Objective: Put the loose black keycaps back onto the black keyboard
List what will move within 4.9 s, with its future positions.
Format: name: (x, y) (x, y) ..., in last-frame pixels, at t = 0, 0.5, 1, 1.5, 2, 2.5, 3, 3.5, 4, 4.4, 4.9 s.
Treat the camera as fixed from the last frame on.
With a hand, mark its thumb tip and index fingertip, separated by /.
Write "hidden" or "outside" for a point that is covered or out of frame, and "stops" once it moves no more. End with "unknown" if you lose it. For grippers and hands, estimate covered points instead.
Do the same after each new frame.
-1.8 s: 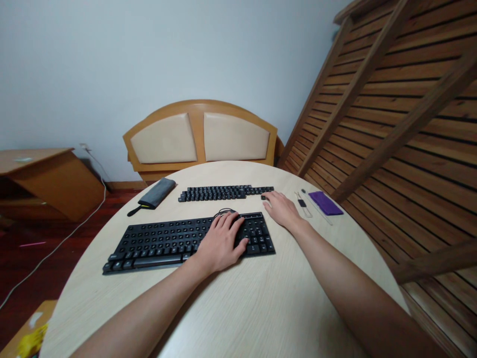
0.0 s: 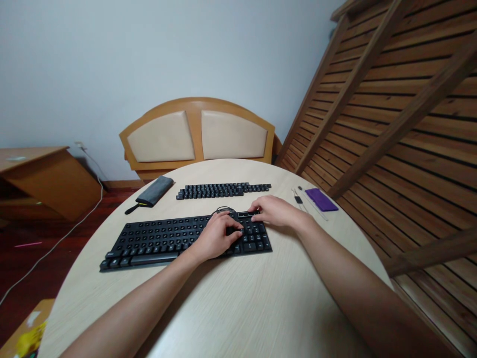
black keycap: hidden hidden hidden hidden hidden hidden (268, 189) (268, 190) (260, 197) (254, 211) (254, 221)
right hand: (252, 219)/(249, 214) (253, 220)/(249, 215) (244, 226)/(250, 215) (244, 228)/(250, 215) (245, 228)/(251, 216) (246, 226)/(249, 216) (269, 197)/(268, 190) (268, 196)/(268, 188) (261, 198)/(260, 200) (254, 214)/(255, 218) (257, 223)/(256, 226)

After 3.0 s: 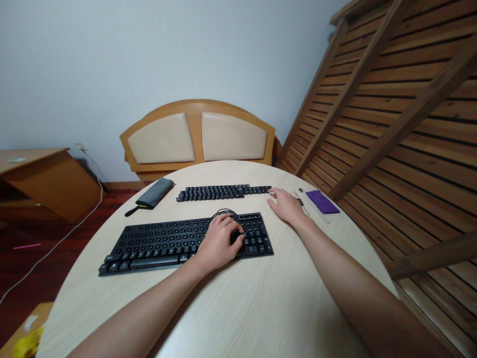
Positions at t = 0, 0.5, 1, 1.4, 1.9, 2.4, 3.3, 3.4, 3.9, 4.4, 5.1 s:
black keycap: (269, 191) (269, 192) (261, 199) (255, 213) (255, 223) (255, 224) stops
right hand: (270, 199)/(269, 192) (268, 198)/(269, 190) (262, 200)/(261, 202) (255, 216)/(256, 220) (258, 225)/(257, 229) (258, 225)/(257, 228) stops

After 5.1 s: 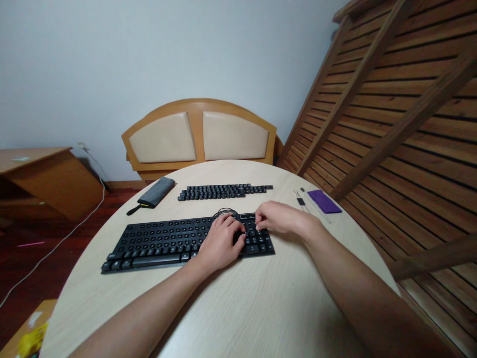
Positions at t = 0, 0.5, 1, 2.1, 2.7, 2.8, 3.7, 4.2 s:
black keycap: hidden hidden (265, 191) (266, 191) (265, 191) (267, 195) (250, 223) (250, 226)
right hand: (259, 229)/(259, 228) (259, 229)/(259, 229) (260, 227)/(258, 228) (268, 198)/(267, 194) (267, 197)/(265, 190) (269, 197)/(267, 193) (254, 225)/(251, 227) (253, 226)/(251, 226)

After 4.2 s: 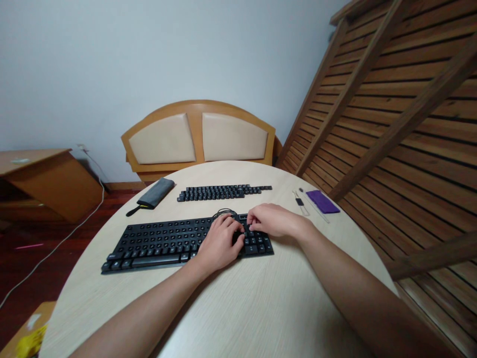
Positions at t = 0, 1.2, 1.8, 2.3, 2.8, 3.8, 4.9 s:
right hand: (252, 227)/(250, 226) (254, 228)/(250, 230) (253, 226)/(252, 229) (254, 224)/(252, 227) (251, 222)/(250, 219) (249, 221)/(254, 222) (265, 200)/(264, 198)

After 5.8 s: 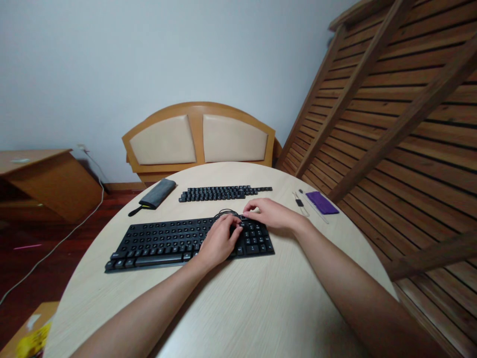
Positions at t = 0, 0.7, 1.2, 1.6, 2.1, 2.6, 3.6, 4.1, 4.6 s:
black keycap: (241, 222) (243, 220) (243, 222) (241, 225) (244, 230) stops
left hand: (240, 227)/(241, 226) (241, 222)/(243, 223) (243, 225)/(243, 225) (243, 228)/(245, 224) (244, 235)/(245, 233) (243, 235)/(243, 233) (243, 236)/(245, 237) stops
right hand: (244, 215)/(243, 217) (247, 221)/(242, 219) (246, 225)/(239, 223) (252, 213)/(248, 216) (251, 214)/(247, 219) (251, 215)/(246, 220) stops

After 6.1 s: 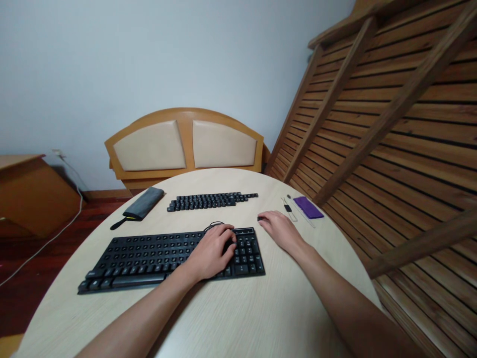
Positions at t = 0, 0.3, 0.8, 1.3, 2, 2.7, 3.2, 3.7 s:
black keycap: (259, 219) (255, 223) (253, 233) (253, 234) stops
right hand: (262, 220)/(258, 217) (256, 226)/(252, 222) (255, 236)/(251, 235) (254, 237)/(251, 236) (254, 237)/(254, 238) (253, 237)/(254, 240) (262, 218)/(259, 215) (259, 206)/(260, 196)

